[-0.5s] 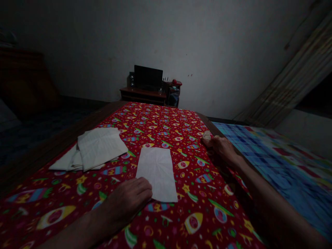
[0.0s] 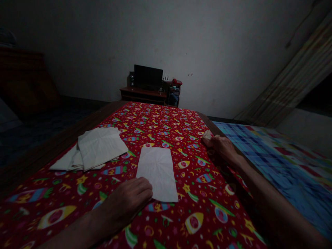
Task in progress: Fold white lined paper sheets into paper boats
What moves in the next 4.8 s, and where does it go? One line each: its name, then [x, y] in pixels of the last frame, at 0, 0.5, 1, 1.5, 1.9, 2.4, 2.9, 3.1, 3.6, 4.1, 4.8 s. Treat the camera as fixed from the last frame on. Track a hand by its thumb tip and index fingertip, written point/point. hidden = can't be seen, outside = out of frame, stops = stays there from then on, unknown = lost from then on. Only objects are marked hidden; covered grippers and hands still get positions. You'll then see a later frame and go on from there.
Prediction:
white lined paper sheet: [157, 173] [157, 173] [157, 173] [157, 173] [157, 173] [156, 171] [158, 170] [158, 173] [162, 178] [162, 172] [162, 170]
left hand: [150, 196]/[149, 201] [150, 196]/[149, 202] [150, 197]/[149, 202] [150, 197]/[149, 201] [149, 197]/[150, 201] [150, 198]/[149, 201] [145, 188]/[148, 193] [145, 194]/[148, 199] [145, 189]/[147, 191] [150, 164]/[148, 167] [151, 166]/[150, 160]
right hand: [213, 143]/[213, 144] [213, 142]/[212, 141] [214, 142]/[214, 143] [215, 142]/[213, 142] [207, 140]/[207, 142] [167, 207]/[162, 201] [175, 197]/[174, 198] [180, 195]/[175, 197] [183, 188]/[180, 191] [178, 169]/[177, 170] [175, 173]/[174, 180]

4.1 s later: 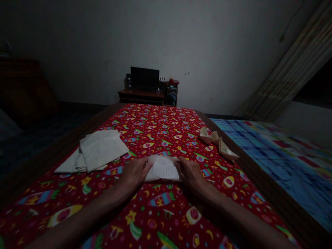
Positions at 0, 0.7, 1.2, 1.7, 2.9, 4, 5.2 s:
white lined paper sheet: [162, 169] [162, 167] [161, 169] [162, 171] [158, 181] [158, 174] [159, 172]
left hand: [151, 163]/[149, 166] [152, 164]/[150, 159] [153, 174]/[148, 153] [151, 176]/[152, 162] [146, 186]/[141, 200] [162, 195]/[172, 181] [161, 201]/[169, 189]
right hand: [177, 165]/[177, 167] [175, 170]/[175, 176] [176, 170]/[174, 173] [175, 165]/[179, 171] [175, 177]/[177, 187] [174, 173]/[177, 180] [167, 203]/[162, 183]

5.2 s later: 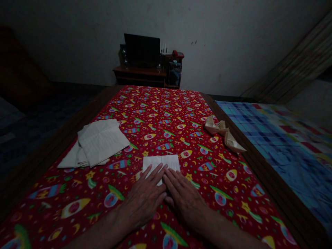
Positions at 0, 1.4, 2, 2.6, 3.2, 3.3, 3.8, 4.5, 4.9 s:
white lined paper sheet: [161, 166] [162, 166] [169, 177] [168, 168] stops
left hand: [164, 194]/[172, 182] [146, 184]/[158, 169] [157, 188]/[162, 188] [159, 166]/[155, 172] [161, 163]/[162, 155] [166, 170]/[169, 162] [171, 187]/[180, 171] [169, 189]/[174, 171] [166, 195]/[171, 176]
right hand: [169, 197]/[164, 178] [162, 185]/[157, 179] [184, 192]/[176, 188] [181, 171]/[182, 178] [181, 169]/[183, 177] [182, 170]/[183, 176] [182, 170]/[184, 177] [181, 199]/[176, 180] [178, 196]/[174, 179]

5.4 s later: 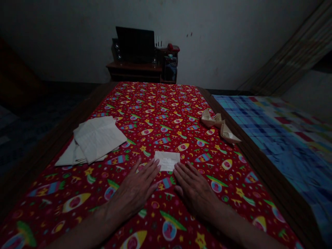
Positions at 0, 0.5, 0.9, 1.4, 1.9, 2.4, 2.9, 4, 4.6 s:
white lined paper sheet: [167, 161] [167, 161] [168, 160] [168, 151] [166, 159] stops
left hand: [159, 183]/[163, 168] [155, 180]/[161, 171] [153, 179]/[161, 170] [156, 164]/[165, 154] [160, 176]/[160, 179] [158, 171]/[154, 175] [158, 171]/[153, 176] [157, 180]/[166, 172] [157, 183]/[167, 172]
right hand: [176, 185]/[171, 171] [185, 176]/[179, 170] [179, 163]/[181, 166] [177, 166]/[175, 167] [177, 175]/[175, 176] [175, 171]/[176, 174] [175, 170]/[177, 173] [175, 178]/[174, 175] [180, 174]/[179, 176]

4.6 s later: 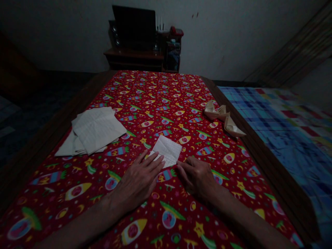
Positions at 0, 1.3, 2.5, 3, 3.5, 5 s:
white lined paper sheet: [166, 151] [169, 158] [164, 153] [164, 153] [167, 152] [166, 154]
left hand: [157, 175]/[168, 165] [148, 172]/[165, 163] [149, 173]/[167, 163] [148, 177]/[168, 166] [152, 178]/[167, 167] [164, 162]/[170, 161]
right hand: [181, 167]/[180, 169] [182, 173]/[175, 165] [170, 157]/[172, 159] [169, 157]/[174, 159] [174, 174]/[166, 165] [172, 166]/[168, 167]

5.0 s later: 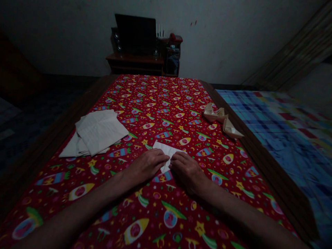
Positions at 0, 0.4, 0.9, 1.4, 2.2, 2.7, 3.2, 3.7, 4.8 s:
left hand: [165, 163]/[171, 162] [162, 156]/[169, 141] [158, 151]/[161, 141] [159, 152]/[164, 144] [163, 154]/[167, 146] [159, 151]/[160, 153] [153, 157]/[160, 154] [161, 176]/[169, 160] [159, 153]/[156, 153]
right hand: [173, 167]/[169, 168] [177, 160]/[181, 149] [178, 159]/[183, 155] [177, 159]/[182, 157] [178, 158]/[180, 158] [179, 162]/[177, 164] [183, 171]/[177, 165] [188, 178]/[174, 166] [178, 162]/[183, 155]

